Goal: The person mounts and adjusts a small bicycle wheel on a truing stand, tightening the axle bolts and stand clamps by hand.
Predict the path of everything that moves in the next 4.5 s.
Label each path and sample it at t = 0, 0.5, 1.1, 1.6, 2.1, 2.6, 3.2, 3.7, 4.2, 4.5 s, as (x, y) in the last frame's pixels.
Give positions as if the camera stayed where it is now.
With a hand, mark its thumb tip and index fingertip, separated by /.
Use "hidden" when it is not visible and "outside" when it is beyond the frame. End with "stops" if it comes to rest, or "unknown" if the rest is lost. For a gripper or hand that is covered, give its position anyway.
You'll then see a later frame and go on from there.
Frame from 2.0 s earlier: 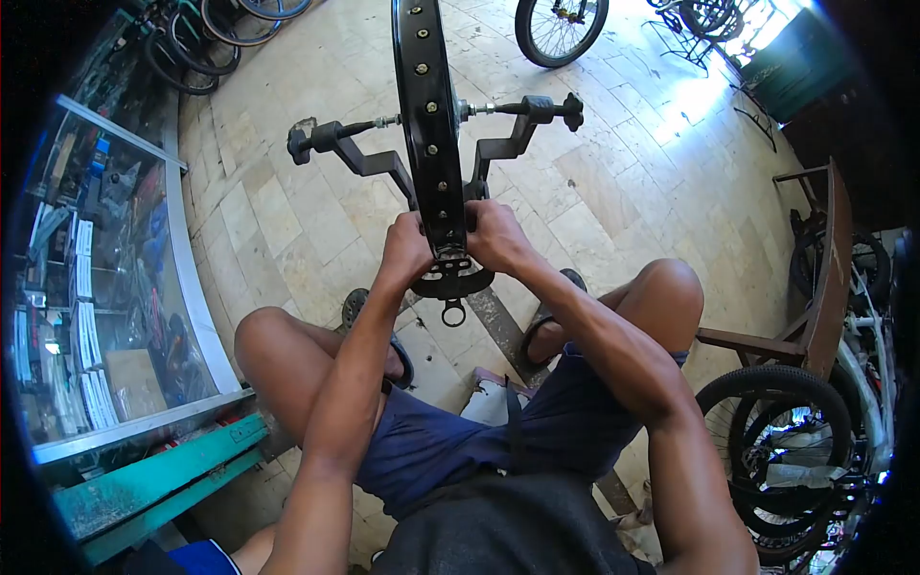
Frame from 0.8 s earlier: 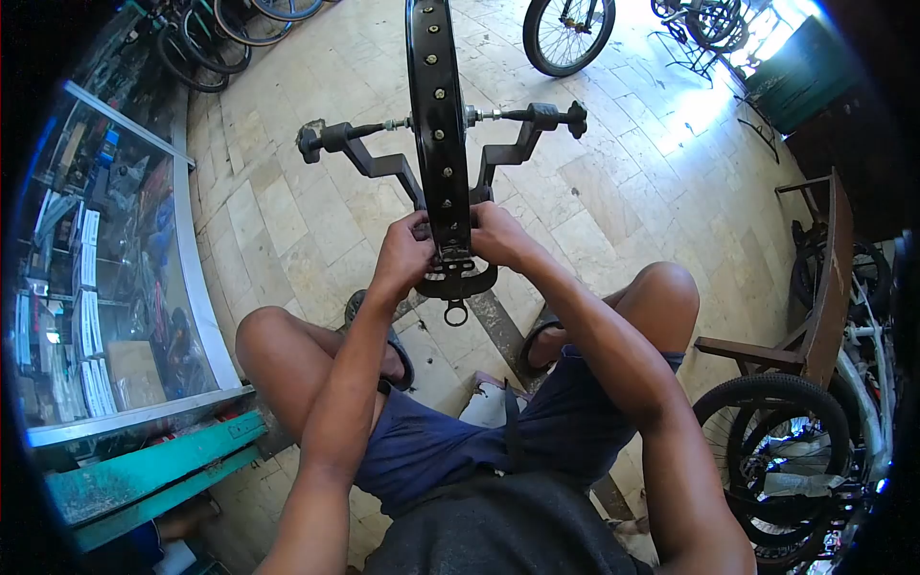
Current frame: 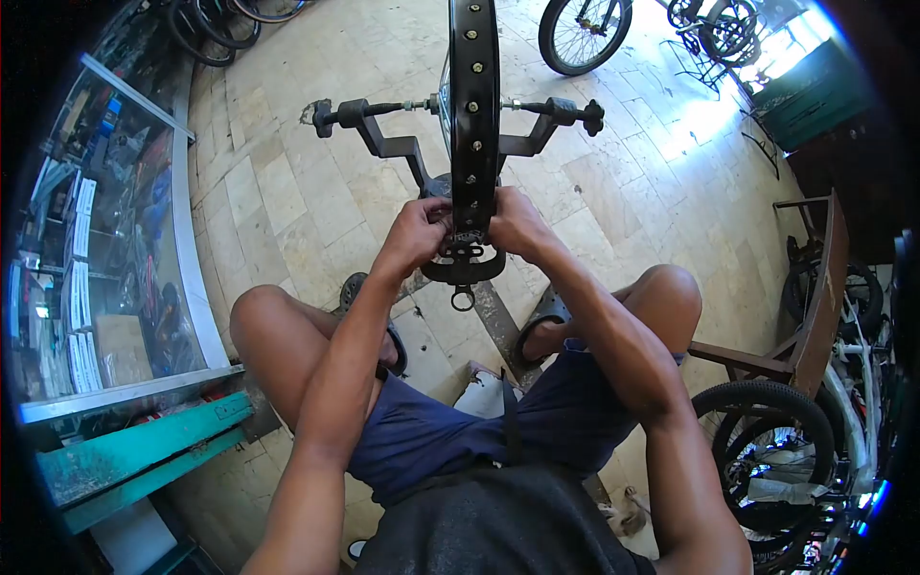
small black bicycle wheel with silver spokes: (473, 106) (471, 107) (464, 106) (464, 105) (469, 105) (468, 106) (459, 104) stops
left hand: (456, 219)/(464, 212) (454, 219)/(451, 212) (454, 219)/(452, 208) (473, 218)/(462, 215) (455, 216)/(457, 207) (468, 220)/(458, 216) (456, 215)/(461, 207) (464, 222)/(464, 211) (482, 223)/(479, 218) (476, 217)/(467, 214)
right hand: (471, 219)/(475, 215) (472, 214)/(471, 209) (470, 215)/(465, 208) (473, 221)/(473, 214) (474, 212)/(475, 207) (471, 223)/(470, 216) (476, 190)/(473, 190) (494, 210)/(496, 216) (480, 217)/(487, 216) (472, 216)/(472, 210)

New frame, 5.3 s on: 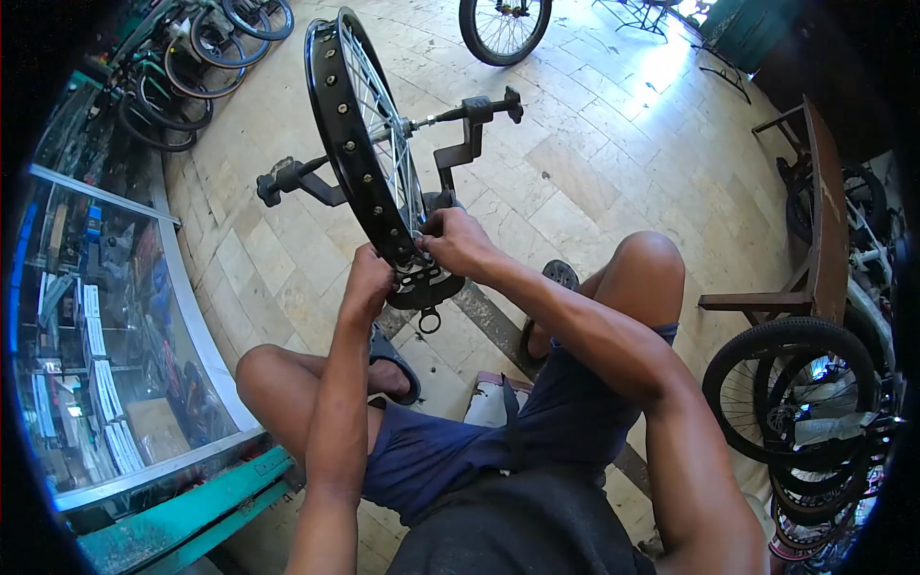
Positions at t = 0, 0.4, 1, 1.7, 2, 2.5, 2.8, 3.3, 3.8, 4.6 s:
small black bicycle wheel with silver spokes: (364, 139) (367, 141) (379, 138) (374, 140) (369, 142) (366, 139) (367, 140) (368, 143) (384, 139) (390, 136)
round silver spoke wrench: (421, 241) hidden hidden hidden hidden (417, 218) (423, 243) (419, 244) hidden hidden
left hand: (413, 245)/(415, 248) (408, 242)/(410, 242) (413, 244)/(412, 245) (402, 242)/(405, 240) (415, 246)/(413, 240) (415, 245)/(420, 242) (418, 250)/(414, 247) (406, 251)/(405, 240) (415, 248)/(407, 243) (404, 241)/(402, 234)
right hand: (421, 244)/(427, 238) (417, 233)/(423, 227) (422, 241)/(425, 235) (418, 234)/(420, 224) (423, 243)/(425, 231) (426, 218)/(418, 209) (441, 239)/(436, 230) (419, 245)/(415, 236) stops

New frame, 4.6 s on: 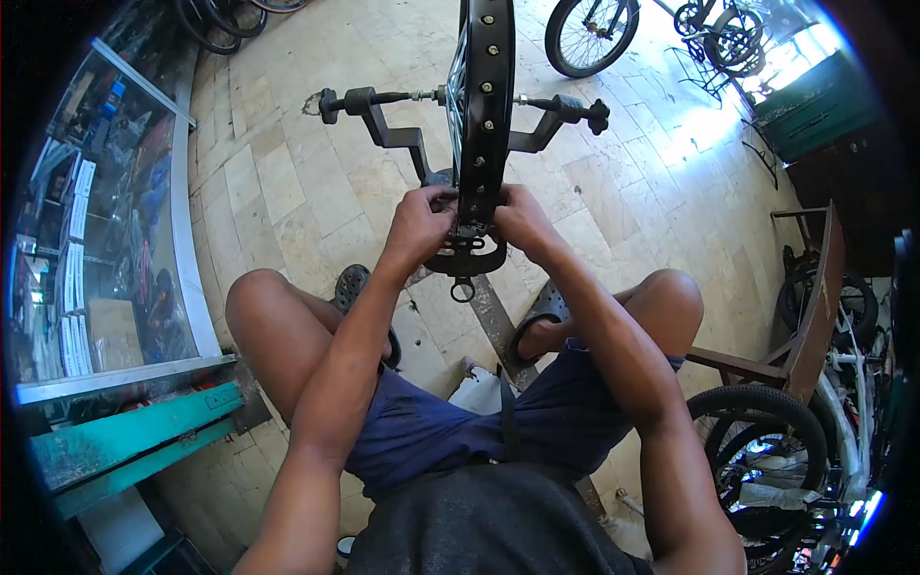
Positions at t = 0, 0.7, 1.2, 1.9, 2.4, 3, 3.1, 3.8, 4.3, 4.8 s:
small black bicycle wheel with silver spokes: (483, 99) (484, 99) (482, 98) (460, 99) (461, 94) (459, 96) (462, 98) (479, 99) (460, 94) (454, 95)
round silver spoke wrench: hidden hidden hidden hidden (481, 191) (471, 209) (471, 212) hidden hidden (495, 210)
left hand: (460, 204)/(456, 197) (465, 209)/(461, 201) (459, 207)/(457, 201) (455, 197)/(469, 204) (469, 209)/(473, 206) (470, 213)/(466, 211) (477, 218)/(467, 214) (457, 208)/(457, 204) (444, 184)/(459, 186) (458, 216)/(456, 207)
right hand: (477, 210)/(474, 204) (478, 215)/(476, 206) (476, 214)/(469, 208) (478, 195)/(478, 188) (496, 191)/(484, 195) (470, 212)/(471, 199) (468, 215)/(472, 198) (471, 204)/(473, 196) (482, 183)/(476, 179) (507, 206)/(501, 200)

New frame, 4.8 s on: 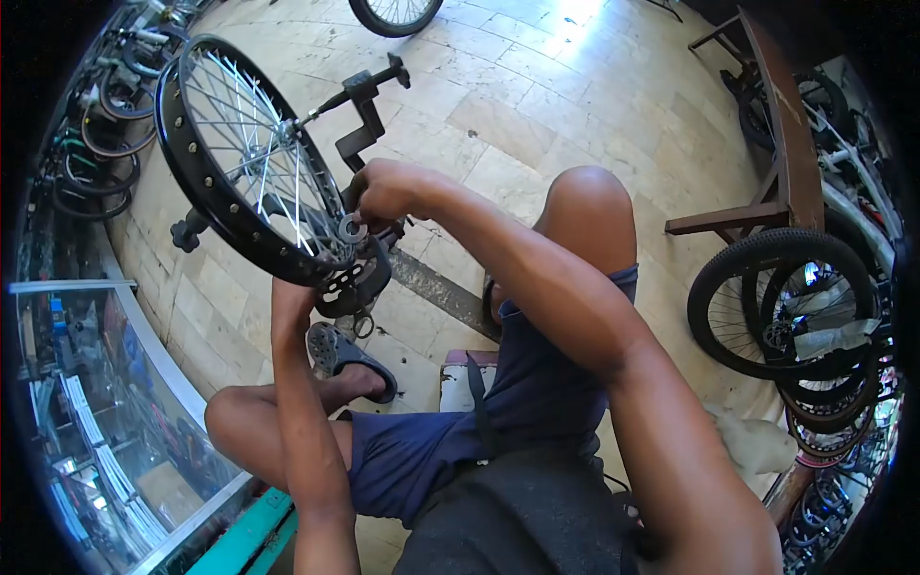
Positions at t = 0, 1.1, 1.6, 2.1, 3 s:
round silver spoke wrench: (354, 229) (329, 246) hidden hidden hidden
right hand: (360, 219)/(356, 215) (330, 248)/(327, 231) (330, 249)/(332, 232) (337, 247)/(342, 234) (336, 249)/(342, 239)

